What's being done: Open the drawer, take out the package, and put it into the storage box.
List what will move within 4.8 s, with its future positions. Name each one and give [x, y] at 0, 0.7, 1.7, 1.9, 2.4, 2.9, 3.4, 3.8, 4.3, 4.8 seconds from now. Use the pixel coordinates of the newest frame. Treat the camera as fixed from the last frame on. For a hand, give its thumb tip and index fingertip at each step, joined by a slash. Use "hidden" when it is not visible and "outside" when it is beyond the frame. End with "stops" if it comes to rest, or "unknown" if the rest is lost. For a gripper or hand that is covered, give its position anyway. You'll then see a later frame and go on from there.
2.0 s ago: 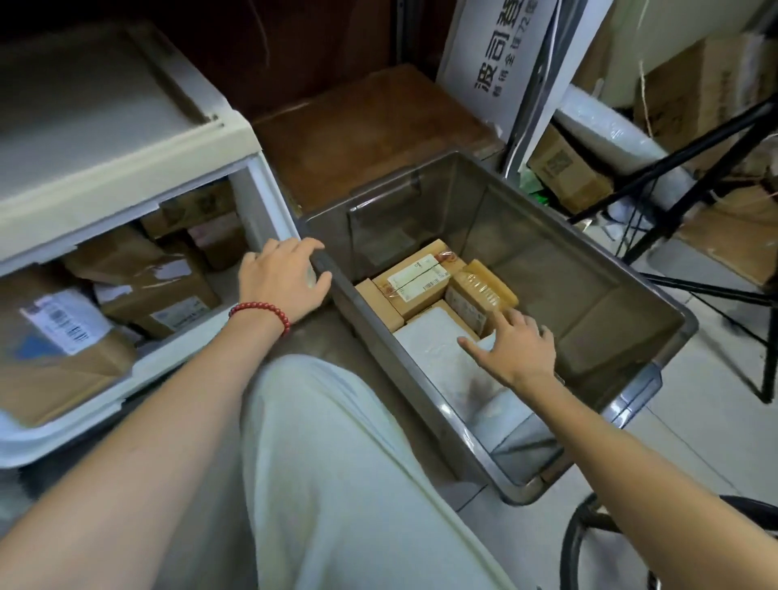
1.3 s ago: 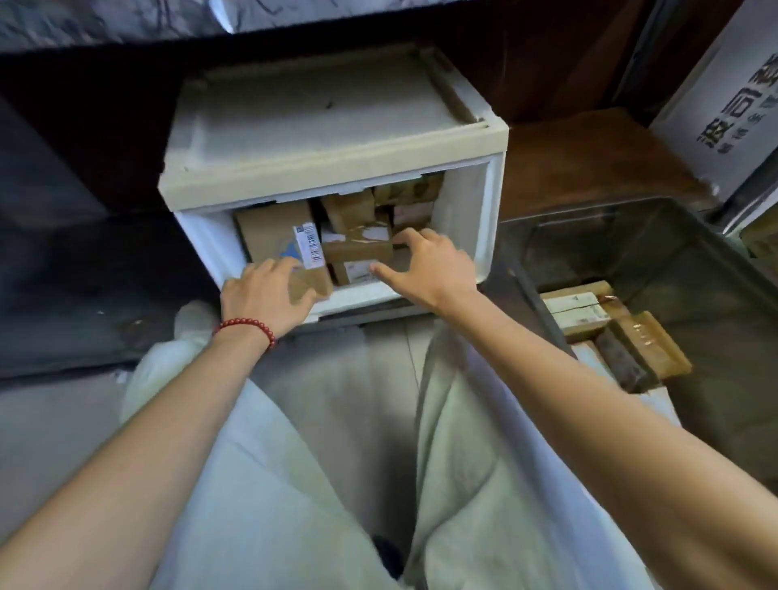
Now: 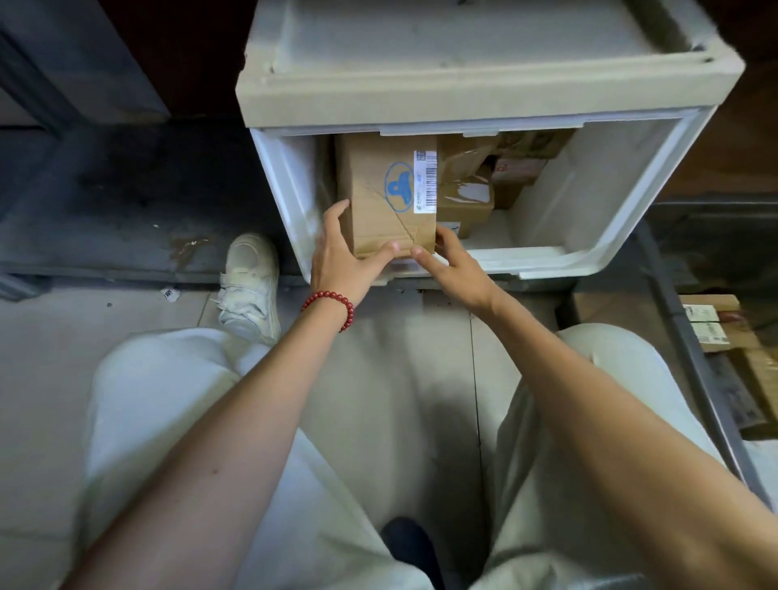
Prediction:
cardboard box with blue logo and handling symbols: [389, 195] [404, 259] [416, 249] [412, 251] [427, 279] [586, 249] outside outside outside [758, 301]
left hand: [397, 244]/[350, 203] [391, 289]/[358, 240] [392, 278]/[350, 242] [370, 271]/[343, 251] [376, 258]/[347, 221] [563, 223]/[490, 174] outside outside [744, 314]/[716, 291] [736, 317]/[715, 287]
right hand: [410, 249]/[422, 227] [457, 277]/[449, 283] [477, 261]/[489, 248] [487, 258]/[497, 239] [514, 247]/[497, 249] [745, 207]/[691, 207] outside outside outside/[764, 328] [738, 309]/[727, 327]

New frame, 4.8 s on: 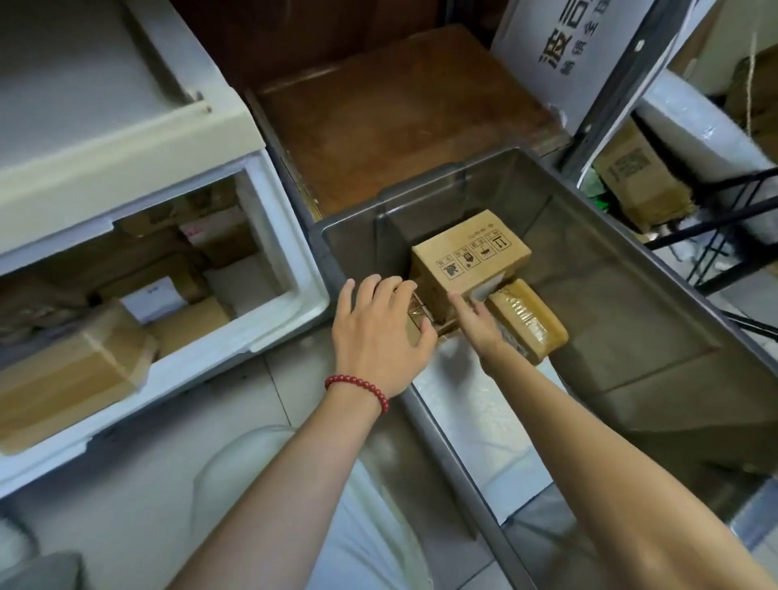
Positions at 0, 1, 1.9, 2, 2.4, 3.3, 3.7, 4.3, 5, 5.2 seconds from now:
tape-wrapped brown box: [73, 375] [83, 364] [85, 370] [79, 385] [78, 419] [102, 410] [148, 371] [465, 281] [410, 316] [398, 304]
left hand: [424, 319]/[408, 289] outside [14, 522]/outside [16, 545]/outside [15, 579]/outside outside [28, 570]/outside [406, 238]/[411, 210] [411, 296]/[405, 243] [376, 291]/[367, 247]
right hand: [454, 284]/[465, 292] [131, 401]/[154, 319] [67, 456]/[111, 381] [40, 489]/[93, 396] [51, 527]/[61, 415] [88, 430]/[153, 367] [145, 340]/[176, 304] [515, 297]/[490, 290] [430, 324]/[428, 321] [419, 321]/[413, 314]

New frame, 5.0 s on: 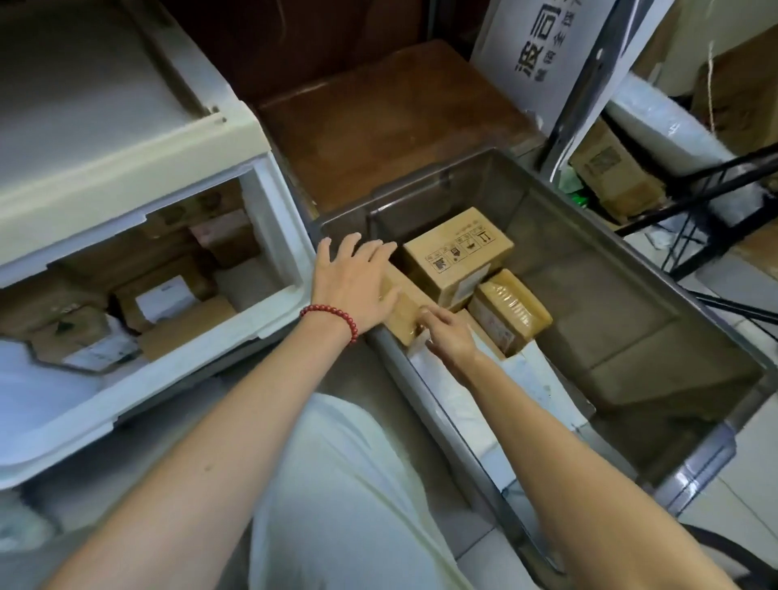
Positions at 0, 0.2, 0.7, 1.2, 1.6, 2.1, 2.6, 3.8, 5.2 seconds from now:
tape-wrapped brown box: [404, 304] [391, 293] stops
slim brown box with shipping label: [186, 327] [186, 327] [186, 327] [186, 327] [186, 327] [174, 323] [126, 333] [112, 367] [511, 331]
left hand: [402, 280]/[395, 234] [370, 276]/[361, 238] [232, 354]/[215, 319] [93, 407]/[58, 376] [140, 365]/[110, 355] [143, 327]/[126, 335] [111, 373]/[58, 338] [48, 409]/[38, 375] [439, 313]/[435, 284]
right hand: [421, 307]/[419, 307] [411, 305]/[406, 301] [344, 292]/[351, 269] [194, 353]/[215, 313] [196, 327]/[230, 294] [196, 307]/[223, 303] [164, 347]/[186, 300] [136, 376]/[190, 291] [516, 355]/[551, 341]

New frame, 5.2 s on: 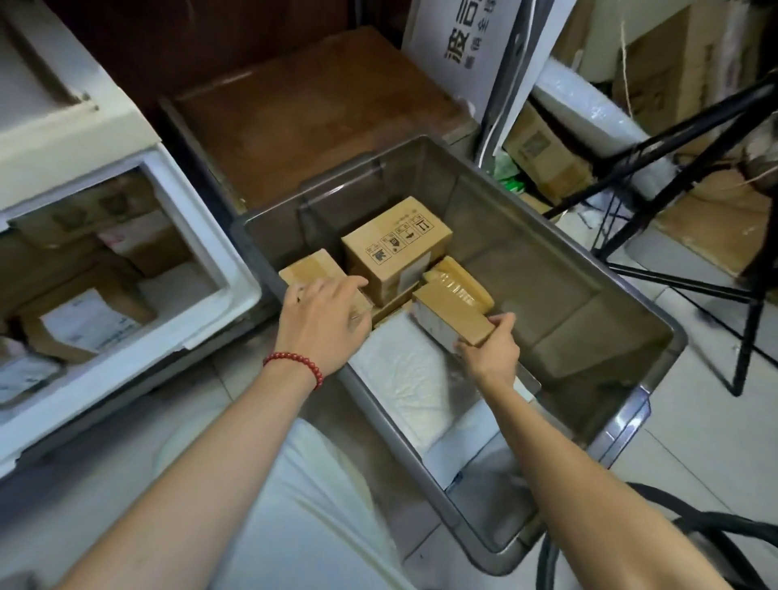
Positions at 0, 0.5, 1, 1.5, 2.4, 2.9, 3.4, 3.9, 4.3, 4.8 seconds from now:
slim brown box with shipping label: [452, 317] [433, 306] stops
brown box with wraparound white label: [88, 319] [88, 319] [88, 319] [88, 319] [83, 319] [101, 322] [51, 323] outside [36, 408] [35, 406]
left hand: [371, 305]/[366, 276] [372, 302]/[366, 271] [263, 305]/[245, 270] outside [54, 355]/[25, 338] [72, 344]/[45, 339] [14, 366]/[6, 344] outside outside outside
right hand: [458, 341]/[489, 324] [437, 336]/[472, 315] [376, 290]/[399, 266] [43, 381]/[84, 317] [90, 322]/[111, 285] [92, 331]/[113, 298] [19, 330]/[60, 277] outside/[37, 367] outside/[17, 362] [28, 350]/[85, 341]

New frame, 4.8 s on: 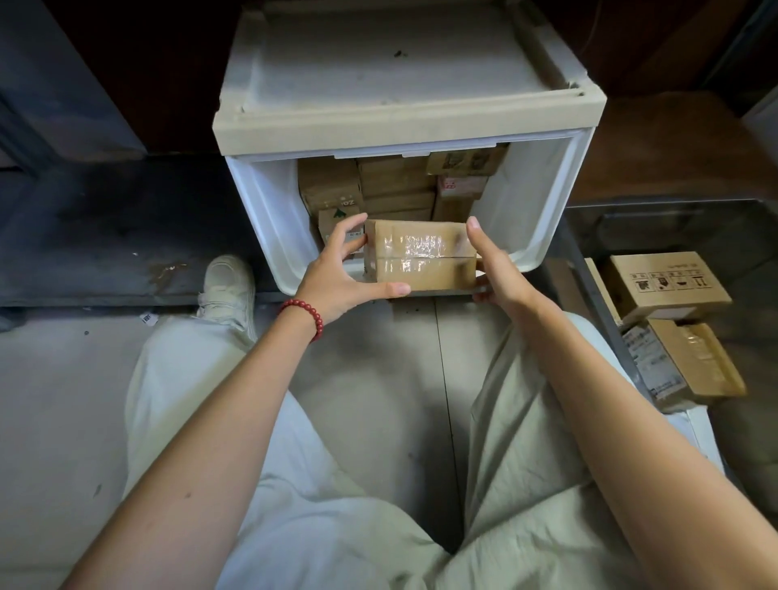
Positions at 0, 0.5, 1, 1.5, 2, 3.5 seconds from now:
tape-wrapped brown box: [602, 292] [602, 292] [602, 292] [602, 292] [602, 292] [566, 285]
brown box with wraparound white label: [421, 255] [444, 244] [668, 252] [690, 367] [638, 371] [645, 357]
left hand: [409, 289]/[368, 217] [435, 257]/[394, 194] [645, 235]/[623, 191] [650, 314]/[655, 293] [632, 298]/[634, 281] [617, 321]/[610, 317]
right hand: [470, 218]/[458, 233] [453, 231]/[471, 211] [690, 245]/[724, 240] [714, 359]/[725, 406] [658, 386]/[658, 410] [626, 371]/[684, 372]

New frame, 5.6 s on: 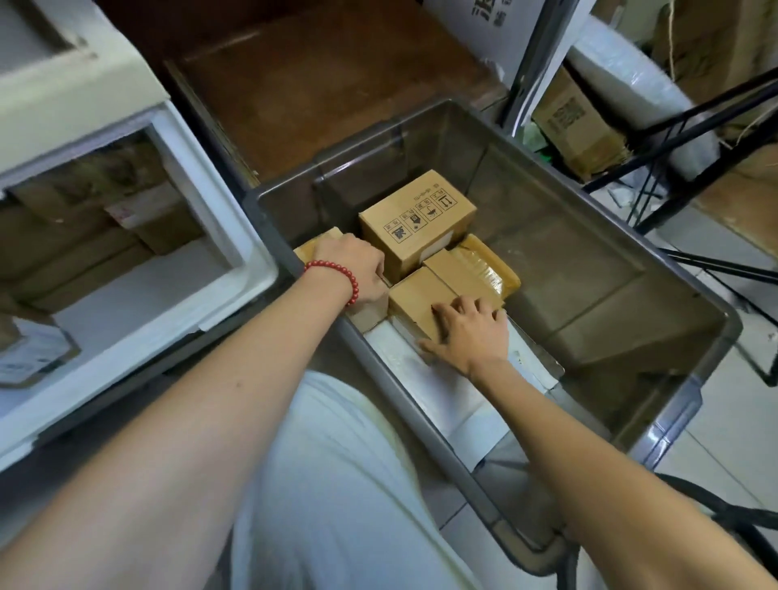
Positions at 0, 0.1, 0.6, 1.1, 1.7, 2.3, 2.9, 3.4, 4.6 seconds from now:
tape-wrapped brown box: [346, 280] [358, 293] [349, 280] stops
small carton with green logo: [30, 349] [30, 349] [30, 349] [30, 349] [30, 336] [36, 307] [70, 375] [43, 372] [415, 225]
left hand: [384, 280]/[377, 267] [364, 262]/[356, 249] [64, 361]/[49, 333] outside outside outside outside outside [378, 213]/[383, 165]
right hand: [419, 336]/[437, 300] [411, 313]/[431, 283] [126, 318]/[181, 270] [8, 390]/[56, 336] [30, 342]/[37, 297] [47, 344]/[51, 280] [39, 412]/[68, 328] outside/[48, 386] [437, 237]/[462, 202]

